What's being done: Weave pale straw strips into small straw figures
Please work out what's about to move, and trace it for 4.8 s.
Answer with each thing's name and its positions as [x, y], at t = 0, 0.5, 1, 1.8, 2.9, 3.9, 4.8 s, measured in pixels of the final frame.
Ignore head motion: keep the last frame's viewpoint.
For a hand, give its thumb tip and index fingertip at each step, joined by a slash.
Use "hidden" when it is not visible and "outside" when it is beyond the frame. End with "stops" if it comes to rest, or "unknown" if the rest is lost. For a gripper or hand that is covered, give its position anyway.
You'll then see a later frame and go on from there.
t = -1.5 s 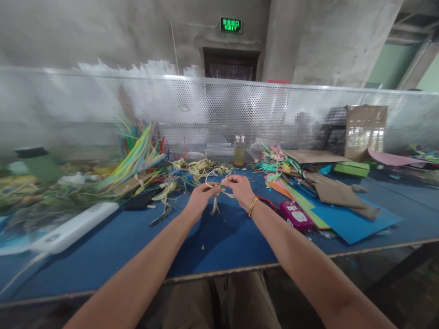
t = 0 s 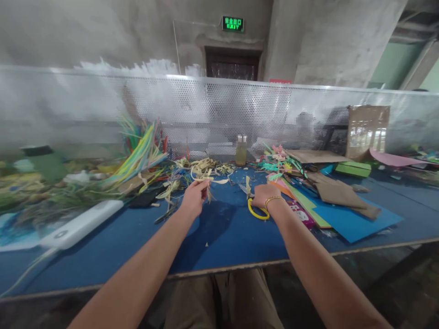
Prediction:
scissors with red and yellow handles: [256, 205] [251, 195] [228, 179] [236, 193] [238, 192] [239, 192] [236, 189]
right hand: [253, 202]/[256, 197] [246, 195]/[245, 198] [224, 179]/[223, 173] [226, 197]/[225, 192] [228, 196]/[226, 196] [229, 200]/[229, 199] [228, 195]/[228, 183]

